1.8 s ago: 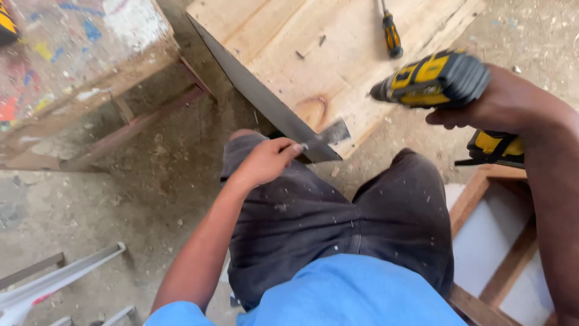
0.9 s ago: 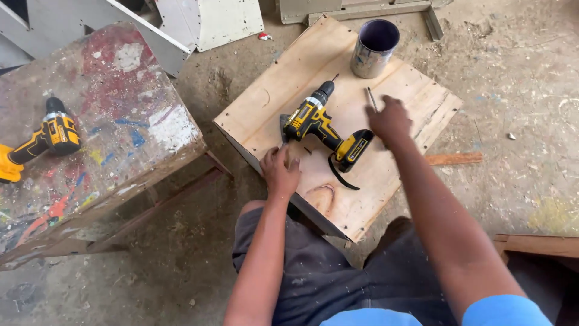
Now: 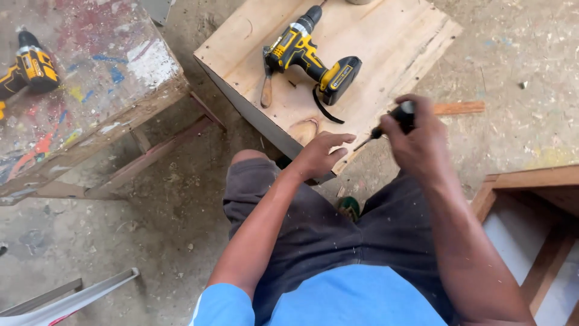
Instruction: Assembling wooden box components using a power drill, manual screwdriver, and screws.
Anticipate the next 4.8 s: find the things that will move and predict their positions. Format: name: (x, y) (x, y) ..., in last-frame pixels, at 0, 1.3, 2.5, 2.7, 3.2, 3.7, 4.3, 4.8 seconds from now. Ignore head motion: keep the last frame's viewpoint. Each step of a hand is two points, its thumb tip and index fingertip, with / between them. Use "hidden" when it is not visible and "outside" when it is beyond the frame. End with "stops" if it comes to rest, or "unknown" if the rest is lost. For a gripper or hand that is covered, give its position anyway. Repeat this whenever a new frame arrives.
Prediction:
yellow and black screwdriver: (385, 128) (365, 136) (359, 141) (358, 147) (354, 141) (362, 148) (350, 146) (356, 149)
left hand: (346, 152)/(354, 138) (354, 158)/(356, 152) (354, 158)/(356, 157) (355, 156)/(350, 156) (359, 161)/(348, 156) (356, 160)/(360, 152) (360, 160)/(353, 154) (370, 163)/(366, 146)
right hand: (384, 119)/(400, 102) (359, 142)/(361, 124) (340, 131)/(368, 127) (360, 137)/(372, 133) (347, 141)/(368, 129) (383, 148)/(366, 144) (351, 156)/(348, 144) (364, 148)/(358, 145)

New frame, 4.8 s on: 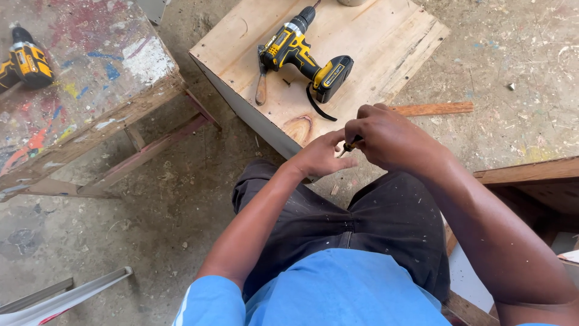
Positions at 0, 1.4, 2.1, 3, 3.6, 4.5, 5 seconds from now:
yellow and black screwdriver: (349, 146) (354, 134) (351, 131) (352, 149) stops
wooden-handled putty knife: (261, 77) (261, 77) (261, 77) (255, 77) (303, 169) (317, 166) (316, 166)
left hand: (363, 159)/(359, 143) (363, 152)/(352, 142) (362, 153)/(347, 140) (254, 94)/(247, 87) (299, 177)/(294, 175) (323, 159)/(318, 168) (326, 160)/(317, 164)
right hand: (357, 144)/(352, 141) (346, 134)/(363, 125) (345, 137)/(354, 132) (354, 138)/(357, 141) (356, 133)/(357, 137) stops

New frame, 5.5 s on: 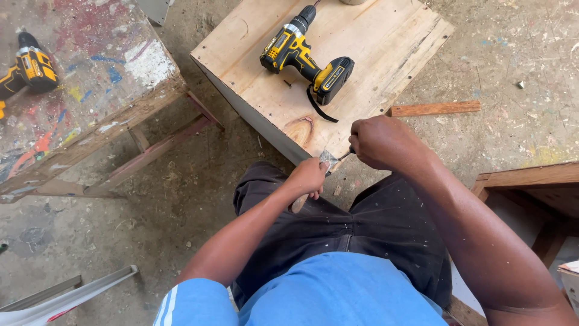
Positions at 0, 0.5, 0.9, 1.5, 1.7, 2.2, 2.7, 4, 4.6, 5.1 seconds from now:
right hand: (357, 137)/(359, 141) (355, 133)/(357, 142) (359, 135)/(360, 137) (362, 124)/(379, 119) (360, 141)/(360, 120) (360, 140)/(355, 138) (359, 142)/(356, 143) (358, 124)/(375, 123) (355, 123)/(374, 126) (345, 147)/(343, 138)

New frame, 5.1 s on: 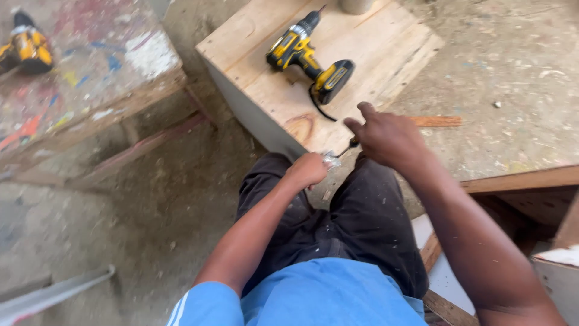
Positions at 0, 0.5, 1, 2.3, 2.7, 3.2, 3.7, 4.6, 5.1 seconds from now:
yellow and black screwdriver: (354, 143) (349, 145) (356, 139) (360, 141) (419, 71) (349, 57) stops
left hand: (330, 164)/(318, 178) (329, 164)/(317, 171) (331, 162)/(322, 171) (330, 168)/(317, 156) (336, 159)/(339, 162) (341, 158)/(338, 161) (334, 158)/(334, 160) (341, 158)/(339, 158) (345, 154)/(340, 160)
right hand: (343, 143)/(342, 135) (341, 131)/(363, 124) (347, 123)/(376, 125) (374, 141)/(367, 131) (436, 93)/(444, 95) (363, 85)/(379, 75) (374, 159)/(378, 158) (356, 173)/(359, 168) (349, 177)/(352, 175)

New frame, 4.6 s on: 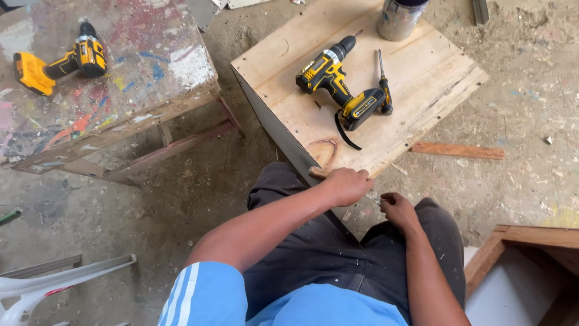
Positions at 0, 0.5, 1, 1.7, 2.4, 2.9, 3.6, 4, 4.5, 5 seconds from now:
wooden-handled putty knife: (344, 181) (349, 180) (350, 185) (348, 188) (392, 153) (385, 206) (384, 211) (370, 183) (372, 186) (394, 207)
left hand: (364, 187)/(362, 186) (369, 182)/(363, 187) (361, 183)/(358, 189) (363, 183)/(362, 191) (356, 176)/(351, 174) (331, 179)/(333, 180) (349, 184)/(317, 170) (348, 184)/(317, 172) (345, 184)/(319, 173) (350, 183)/(322, 171)
right hand: (379, 202)/(383, 196) (371, 205)/(375, 202) (394, 176)/(394, 173) (405, 181)/(396, 183) (435, 139)/(437, 141) (373, 180)/(377, 181) (363, 189)/(370, 196) (365, 184)/(372, 188) (364, 186)/(376, 190) (364, 186)/(373, 186)

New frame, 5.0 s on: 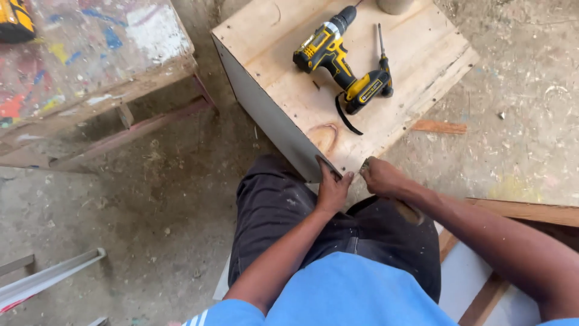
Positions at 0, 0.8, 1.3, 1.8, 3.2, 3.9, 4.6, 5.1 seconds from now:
wooden-handled putty knife: (389, 190) (386, 185) (385, 201) (377, 199) (364, 170) (399, 193) (368, 179) (395, 185)
left hand: (349, 169)/(317, 156) (347, 169)/(315, 155) (354, 173)/(315, 156) (356, 176)/(316, 158) (355, 175)/(318, 156) (356, 183)/(345, 177) (350, 173)/(344, 163) (351, 174)/(344, 166)
right hand: (361, 171)/(367, 169) (360, 167)/(364, 175) (369, 173)/(374, 174) (364, 172)/(369, 175) (360, 170)/(364, 166) (397, 164)/(398, 163) (367, 183)/(374, 183) (372, 183)/(368, 181)

